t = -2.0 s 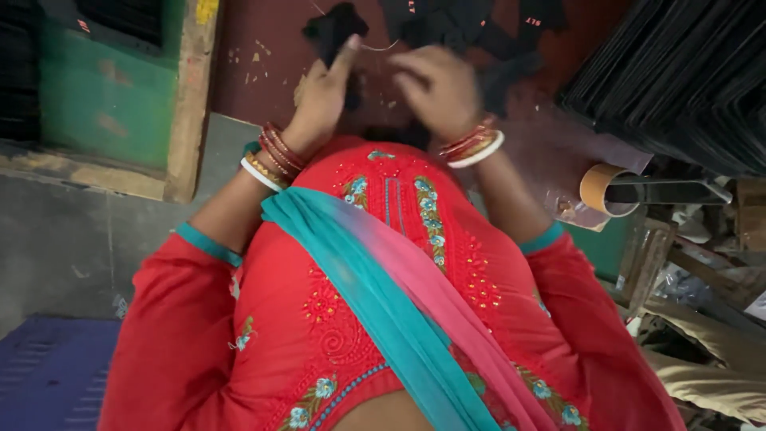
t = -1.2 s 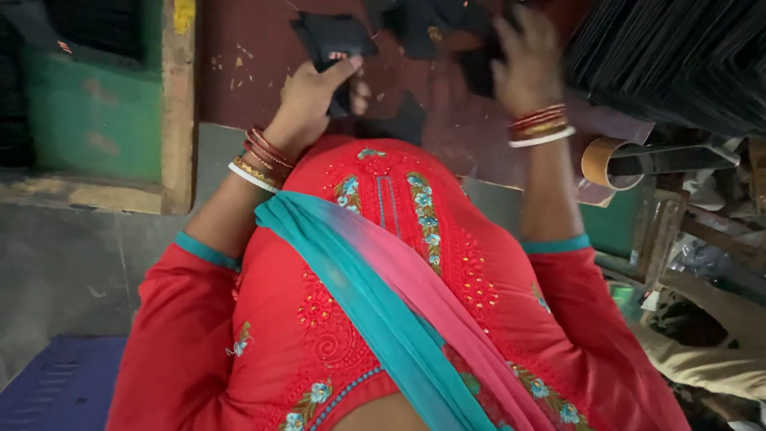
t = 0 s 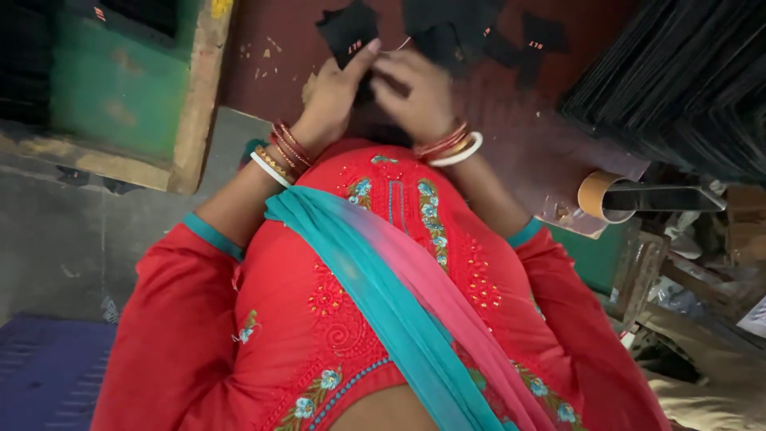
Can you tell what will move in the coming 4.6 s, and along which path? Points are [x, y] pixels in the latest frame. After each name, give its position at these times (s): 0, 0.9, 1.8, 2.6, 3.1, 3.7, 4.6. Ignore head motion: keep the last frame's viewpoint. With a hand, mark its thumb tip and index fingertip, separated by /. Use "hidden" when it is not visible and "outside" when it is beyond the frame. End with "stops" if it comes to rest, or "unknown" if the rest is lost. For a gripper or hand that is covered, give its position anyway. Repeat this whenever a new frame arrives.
stack of black fabric pieces: [349, 36] [323, 39] [332, 44] [354, 41] [315, 37] [330, 39] [328, 46]
black fabric piece with red lettering: [539, 44] [539, 44] [539, 44] [539, 44] [539, 44] [539, 44] [519, 58]
left hand: [370, 54]/[359, 62] [350, 55]/[353, 60] [366, 68]/[358, 64] [377, 59]/[380, 64] [350, 58]/[345, 50] [362, 63]/[357, 60] [364, 58]/[355, 54]
right hand: [385, 72]/[390, 48] [426, 58]/[415, 39] [452, 43]/[438, 15] [382, 78]/[388, 60] [436, 75]/[448, 46] [484, 66]/[497, 40] [501, 76]/[523, 58]

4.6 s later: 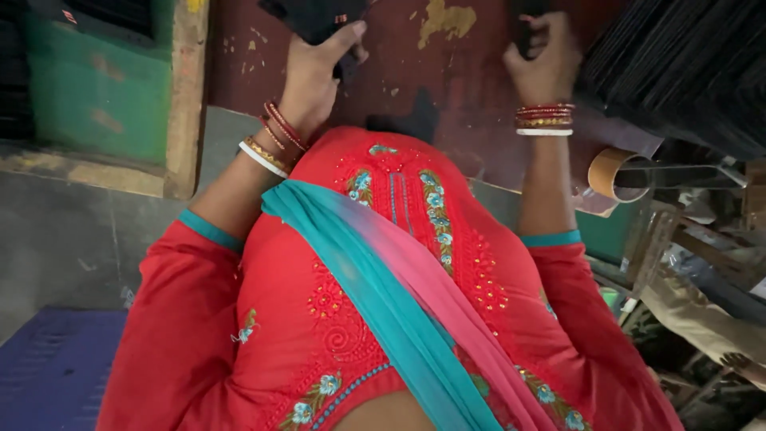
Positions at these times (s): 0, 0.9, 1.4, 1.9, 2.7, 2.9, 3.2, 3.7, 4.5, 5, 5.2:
stack of black fabric pieces: [318, 17] [398, 74] [297, 8] outside [296, 15] [287, 15] [291, 14] [331, 7] [319, 5] [284, 12] [276, 13]
left hand: [359, 30]/[349, 26] [392, 103]/[387, 46] [342, 48]/[327, 35] [320, 26]/[309, 21] [346, 31]/[333, 9] [330, 28]/[322, 10] [338, 35]/[328, 10] [368, 32]/[363, 15] [363, 28]/[355, 9] [335, 24]/[319, 0] [323, 13]/outside
right hand: [508, 44]/[533, 23] [420, 61]/[427, 49] outside [382, 25]/outside [377, 45]/[364, 20] [444, 23]/outside [456, 7]/outside [399, 23]/[400, 18] [379, 35]/[376, 14] [444, 9]/outside [410, 9]/outside

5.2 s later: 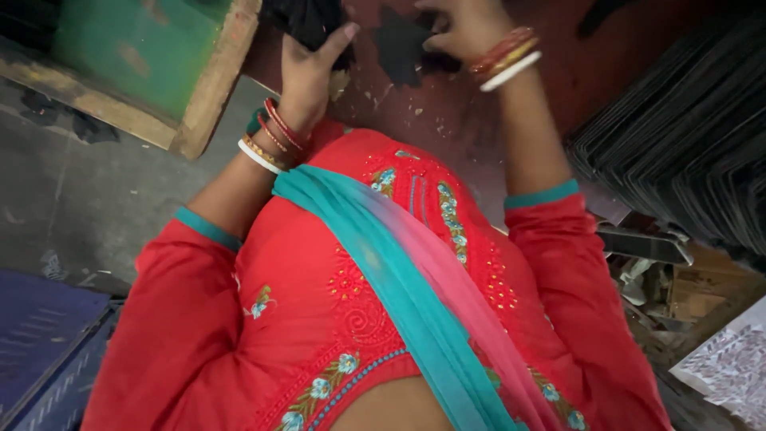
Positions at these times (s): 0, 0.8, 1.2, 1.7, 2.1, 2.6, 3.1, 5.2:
stack of black fabric pieces: [308, 18] [333, 14] [328, 10] [366, 42] [346, 15] [368, 24] [427, 34] outside
left hand: [352, 32]/[343, 13] [361, 50]/[359, 28] [357, 50]/[358, 25] [377, 78]/[390, 53] [373, 53]/[365, 12] [388, 74]/[391, 40] [389, 74]/outside unknown
right hand: [428, 51]/[422, 13] [424, 69]/[424, 27] [474, 46]/[474, 34] [471, 9]/[486, 6] [433, 26]/[451, 26] [412, 60]/[411, 47] [400, 68]/[404, 41] [222, 28]/outside

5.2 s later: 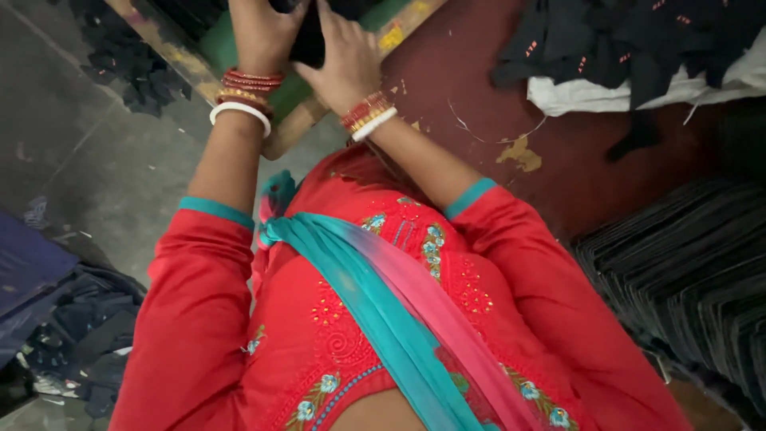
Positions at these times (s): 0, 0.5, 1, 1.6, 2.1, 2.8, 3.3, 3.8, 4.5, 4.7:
stack of black fabric pieces: [305, 32] [326, 48] [359, 73] stops
stack of black fabric pieces: hidden hidden hidden hidden [386, 54] [391, 41] [406, 45] [416, 57] [387, 47] [385, 45]
right hand: [301, 64]/outside [509, 37]/[513, 35] unknown

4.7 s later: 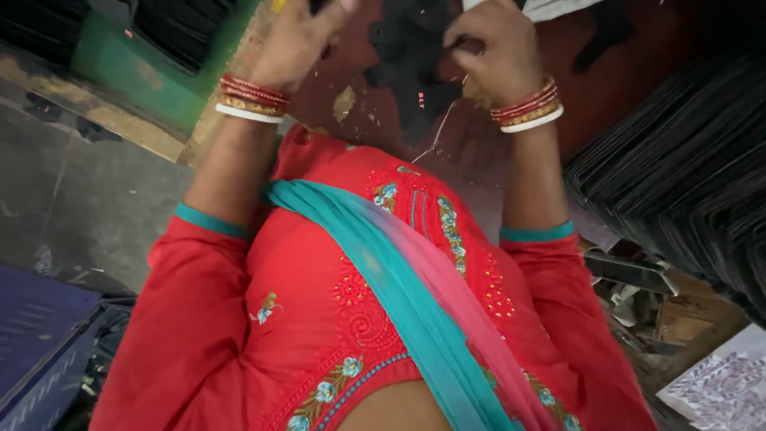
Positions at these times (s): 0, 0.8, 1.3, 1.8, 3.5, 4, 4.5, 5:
stack of black fabric pieces: [318, 5] [404, 45] [386, 65] [385, 60] [329, 24] [356, 29] [321, 29] [318, 13]
left hand: [349, 1]/[345, 5] [406, 75]/[399, 61] [400, 94]/[384, 54] [374, 87]/[364, 44] [369, 54]/[360, 51] [384, 59]/[377, 58] [359, 53]/[352, 56] [354, 41]/[346, 35]
right hand: [452, 48]/[455, 37] [421, 93]/[431, 84] [435, 98]/[447, 94] [422, 73]/[440, 68] [441, 34]/[428, 5] [418, 55]/[427, 43] [399, 55]/[415, 48] [453, 5]/outside

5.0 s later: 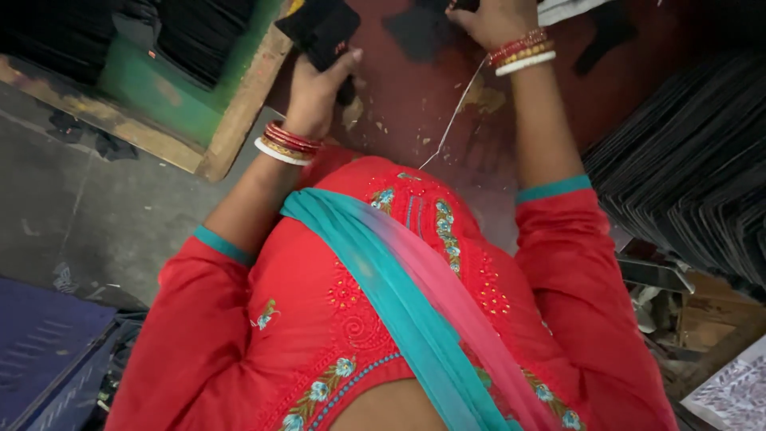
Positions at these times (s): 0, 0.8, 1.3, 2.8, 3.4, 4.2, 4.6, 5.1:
stack of black fabric pieces: [321, 30] [335, 33] [352, 38] [342, 21] [378, 47] [426, 79] [362, 40] [351, 42]
black fabric piece with red lettering: hidden hidden hidden hidden hidden [454, 37] [443, 41] [423, 94]
left hand: [356, 54]/[348, 49] [364, 80]/[359, 65] [367, 50]/[374, 54] [372, 65]/[373, 37] [399, 96]/[392, 66] [431, 112]/[417, 60] [379, 72]/[391, 55] [367, 87]/[381, 54]
right hand: [452, 15]/[471, 1] [424, 38]/[415, 15] [383, 82]/[384, 71] outside [448, 99]/[439, 86] [454, 70]/[460, 63] [449, 52]/[471, 32] [445, 91]/[457, 71]

